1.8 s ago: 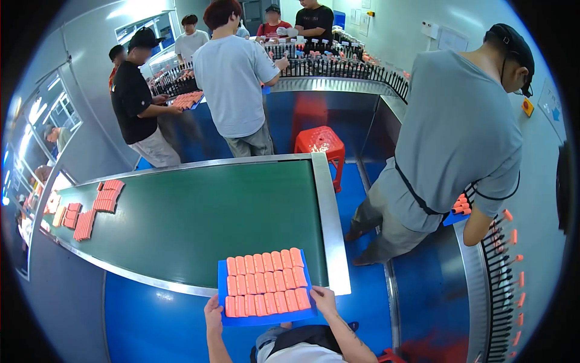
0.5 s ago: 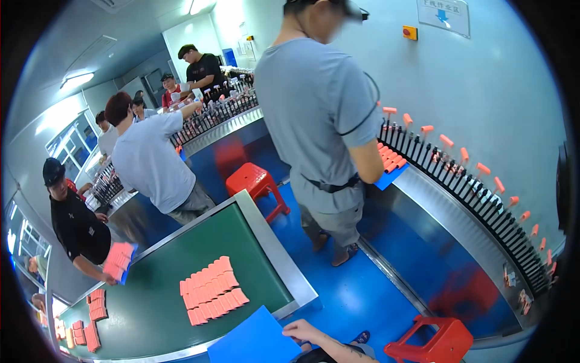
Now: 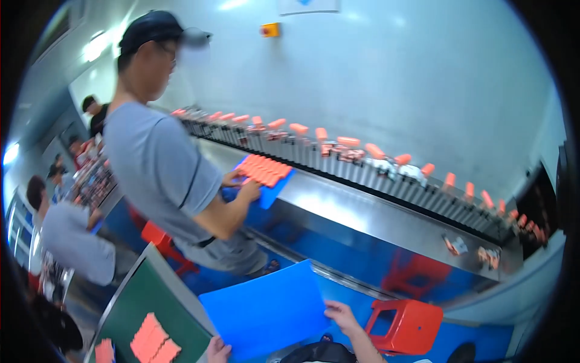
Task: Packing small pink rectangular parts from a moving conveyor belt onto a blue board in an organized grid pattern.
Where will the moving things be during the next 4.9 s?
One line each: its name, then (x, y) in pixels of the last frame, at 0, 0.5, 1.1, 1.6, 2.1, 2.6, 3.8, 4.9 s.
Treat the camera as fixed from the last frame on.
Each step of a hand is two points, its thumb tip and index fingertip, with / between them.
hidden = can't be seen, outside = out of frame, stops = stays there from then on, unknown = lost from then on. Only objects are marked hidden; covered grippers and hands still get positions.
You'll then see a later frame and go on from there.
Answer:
blue board: (266, 310) (370, 251) (359, 231) (358, 237) stops
pink part: hidden hidden hidden (436, 170) (398, 161) (391, 220) (395, 217) (395, 217)
pink part: hidden hidden hidden (407, 164) (374, 154) (378, 219) (387, 215) (387, 215)
pink part: hidden hidden hidden hidden hidden hidden (408, 170) (372, 229)
pink part: hidden hidden hidden hidden hidden hidden (385, 159) (365, 217)
left hand: (229, 348)/(221, 337) (331, 250)/(329, 237) (350, 230)/(349, 214) (382, 204)/(379, 197) (368, 158)/(365, 156) (378, 224)/(373, 220) (383, 162)/(376, 161) (361, 227)/(361, 216)
right hand: (325, 315)/(323, 305) (398, 271)/(407, 265) (371, 246)/(388, 237) (420, 191)/(427, 188) (398, 163)/(403, 164) (388, 223)/(395, 219) (408, 164)/(413, 169) (372, 233)/(375, 226)

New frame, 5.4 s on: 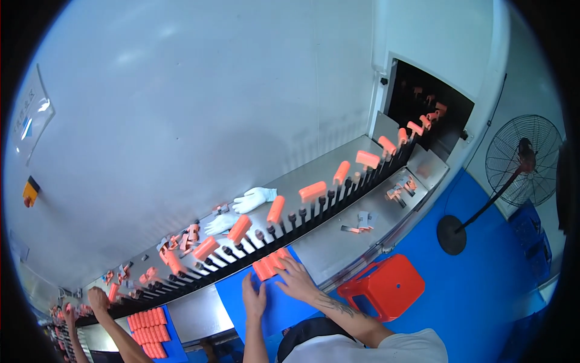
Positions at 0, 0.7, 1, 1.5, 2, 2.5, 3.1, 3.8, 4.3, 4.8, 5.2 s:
pink part: hidden (258, 217) (261, 216) (267, 299) (256, 268) stops
pink part: hidden (227, 230) (179, 256) (248, 302) (248, 273) stops
pink part: hidden hidden hidden hidden (343, 177) (301, 195) (271, 281) (239, 298) (238, 280) stops
pink part: hidden hidden hidden hidden (273, 220) (273, 220) (237, 311) (224, 304) (229, 285) stops
pink part: hidden hidden hidden hidden hidden hidden hidden hidden (342, 176) (300, 198) (292, 187)
pink part: hidden hidden hidden hidden hidden hidden hidden hidden (312, 193) (263, 218) (225, 225)
left hand: (262, 284)/(253, 274) (228, 243)/(221, 243) (190, 266)/(190, 262) (242, 310)/(236, 299) (247, 286)/(240, 277) (262, 256)/(253, 243) (237, 312)/(234, 302) (234, 311)/(225, 303) (231, 296)/(218, 285) (271, 243)/(261, 235) (231, 241)/(230, 242)
right hand: (280, 281)/(278, 266) (260, 230)/(265, 223) (254, 233)/(257, 227) (266, 311)/(262, 302) (257, 287)/(253, 277) (298, 217)/(302, 202) (273, 286)/(272, 271) (243, 313)/(237, 305) (245, 297)/(243, 287) (303, 211)/(310, 204) (290, 207)/(296, 202)

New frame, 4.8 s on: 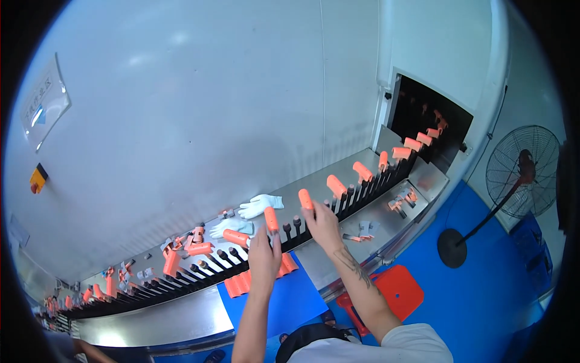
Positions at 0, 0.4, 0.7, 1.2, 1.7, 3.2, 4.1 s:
pink part: (306, 201) (299, 190) (313, 280) (306, 287) (300, 278) stops
pink part: (271, 220) (234, 225) (297, 305) (296, 289) (292, 283) stops
pink part: hidden hidden hidden hidden hidden (283, 301) (283, 287)
pink part: hidden hidden hidden hidden hidden (274, 304) (275, 291)
left hand: (279, 241)/(270, 234) (241, 239)/(240, 240) (290, 306)/(294, 296) (303, 298)/(296, 286) (296, 286)/(284, 274) (279, 315)/(267, 303) (283, 237)/(277, 223)
right hand: (310, 211)/(317, 204) (299, 207)/(304, 203) (317, 282)/(318, 272) (312, 296)/(313, 286) (318, 260)/(319, 252) (289, 315)/(285, 307) (320, 206)/(318, 189)

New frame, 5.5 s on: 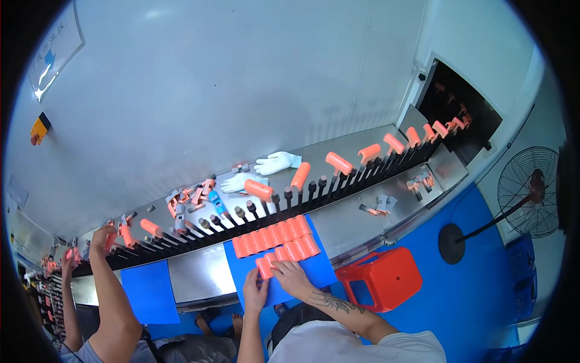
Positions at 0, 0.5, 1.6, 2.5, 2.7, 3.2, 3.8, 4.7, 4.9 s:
pink part: hidden hidden (241, 168) (256, 268) (259, 260) (257, 264) (255, 268) stops
pink part: hidden hidden (245, 282) (245, 275) (247, 267) stops
pink part: hidden hidden hidden hidden (373, 149) (339, 158) (290, 165) (322, 274) (319, 267)
pink part: hidden hidden hidden hidden (323, 164) (323, 164) (267, 176) (314, 275) (310, 268)
left hand: (267, 282)/(256, 267) (288, 248)/(282, 238) (247, 286)/(239, 286) (246, 285)/(237, 273) (250, 279)/(240, 269) (287, 251)/(282, 243) (250, 190)/(243, 197) (321, 287)/(316, 276) (316, 282)/(312, 272)
right hand: (279, 278)/(273, 269) (336, 198)/(337, 191) (238, 188)/(247, 180) (256, 282)/(252, 271) (258, 278)/(255, 265) (336, 180)/(340, 169) (305, 171)/(306, 169) (325, 281)/(327, 269) (321, 276)/(323, 264)

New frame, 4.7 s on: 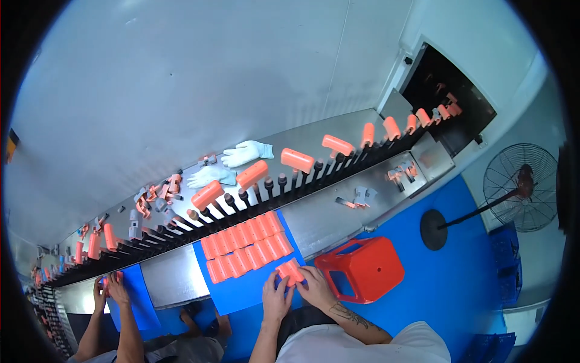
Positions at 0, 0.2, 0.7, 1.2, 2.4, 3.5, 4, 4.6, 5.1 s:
pink part: hidden hidden (361, 135) (315, 152) (267, 280) (273, 271) stops
pink part: hidden hidden (325, 145) (279, 155) (257, 284) (263, 276) stops
pink part: hidden hidden hidden hidden hidden (368, 137) (273, 163) (246, 287) (249, 281)
pink part: hidden hidden hidden hidden hidden (330, 149) (234, 179) (233, 299) (239, 286)
left hand: (293, 287)/(288, 276) (288, 281)/(283, 270) (295, 280)/(286, 267) (293, 171)/(285, 161) (249, 295)/(256, 285) (280, 247)/(276, 238) (236, 191)/(225, 179) (230, 306)/(234, 298) (244, 303)/(239, 294)
right hand: (297, 282)/(299, 269) (293, 275)/(295, 263) (311, 265)/(315, 253) (334, 154)/(326, 146) (267, 291)/(267, 283) (312, 197)/(312, 190) (272, 177)/(277, 171) (250, 297)/(247, 287) (253, 303)/(247, 290)

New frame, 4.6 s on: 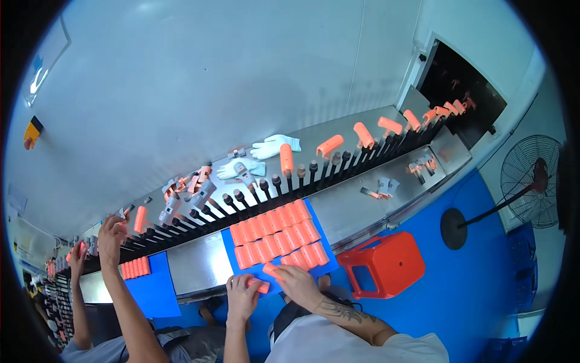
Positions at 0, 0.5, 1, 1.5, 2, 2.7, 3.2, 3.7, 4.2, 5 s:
blue board: (279, 250) (279, 250) (279, 250) (279, 250) (279, 250) (279, 250) (280, 248) (295, 264) (309, 311) outside
pink part: (302, 211) (302, 211) (302, 211) (302, 211) (302, 211) (302, 211) (304, 208) (307, 219) (294, 264) outside
pink part: (293, 214) (293, 214) (293, 214) (293, 214) (293, 214) (293, 214) (294, 212) (299, 226) (291, 275) outside
pink part: (284, 218) (284, 218) (284, 218) (284, 218) (284, 218) (284, 218) (285, 216) (291, 232) (287, 287) outside
pink part: (275, 221) (275, 221) (275, 221) (275, 221) (275, 221) (275, 221) (276, 219) (283, 238) (284, 298) outside
pink part: (266, 225) (266, 225) (266, 225) (266, 225) (266, 225) (266, 225) (266, 222) (276, 245) (281, 309) outside
pink part: (256, 229) (256, 229) (256, 229) (256, 229) (256, 229) (256, 229) (256, 226) (268, 252) (277, 320) outside
pink part: (246, 231) (246, 231) (246, 231) (246, 231) (246, 231) (246, 231) (248, 229) (259, 257) (273, 329) outside
pink part: (237, 235) (237, 235) (237, 235) (237, 235) (237, 235) (237, 235) (238, 232) (251, 264) (270, 340) outside
pink part: (311, 231) (311, 231) (311, 231) (311, 231) (311, 231) (311, 231) (314, 228) (323, 235) (320, 272) outside
pink part: (302, 235) (302, 235) (302, 235) (302, 235) (302, 235) (302, 235) (304, 233) (315, 242) (317, 284) outside
pink part: (292, 239) (292, 239) (292, 239) (292, 239) (292, 239) (292, 239) (294, 237) (307, 249) (313, 295) outside
pink part: (282, 243) (282, 243) (282, 243) (282, 243) (282, 243) (282, 243) (284, 240) (298, 257) (311, 305) outside
pink part: (272, 247) (272, 247) (272, 247) (272, 247) (272, 247) (272, 247) (274, 244) (290, 264) (306, 317) outside
pink part: (262, 251) (262, 251) (262, 251) (262, 251) (262, 251) (262, 251) (264, 249) (282, 272) (306, 328) outside
pink part: (252, 254) (252, 254) (252, 254) (252, 254) (252, 254) (252, 254) (255, 251) (272, 277) (299, 336) outside
pink part: (242, 258) (242, 258) (242, 258) (242, 258) (242, 258) (242, 258) (245, 255) (264, 285) (297, 349) outside
pink part: (320, 253) (320, 253) (320, 253) (320, 253) (320, 253) (320, 253) (322, 251) (338, 255) (345, 280) (323, 359)
pink part: (310, 257) (310, 257) (310, 257) (310, 257) (310, 257) (310, 257) (311, 255) (330, 262) (342, 291) outside
pink part: (300, 260) (300, 260) (300, 260) (300, 260) (300, 260) (300, 260) (302, 260) (323, 270) (340, 302) outside
pink part: (290, 263) (290, 263) (290, 263) (290, 263) (290, 263) (290, 263) (291, 265) (314, 277) (337, 313) outside
pink part: (273, 271) (275, 270) (278, 266) (275, 271) (275, 271) (275, 271) (280, 269) (306, 285) (335, 326) outside
pink part: (258, 286) (265, 275) (267, 271) (264, 274) (264, 274) (264, 274) (270, 272) (297, 292) (331, 336) outside
pink part: hidden hidden (389, 123) (314, 147) (289, 217) (246, 277) (258, 275) (289, 299) (328, 348) outside
pink part: hidden hidden (359, 131) (281, 158) (230, 253) (238, 281) (249, 277) (279, 305) (322, 356) outside
left hand: (256, 292)/(260, 283) (270, 290)/(265, 281) (269, 280)/(261, 271) (294, 160)/(280, 152) (240, 257)/(228, 252) (239, 287)/(230, 278) (238, 286)/(232, 279) (272, 308)/(265, 300) outside/(306, 362) outside
right hand: (278, 280)/(274, 270) (278, 290)/(273, 276) (290, 269)/(290, 257) (318, 151)/(322, 144) (288, 225)/(285, 209) (249, 292)/(245, 282) (326, 249)/(331, 242) (345, 244)/(340, 238) (346, 274)/(336, 269) outside

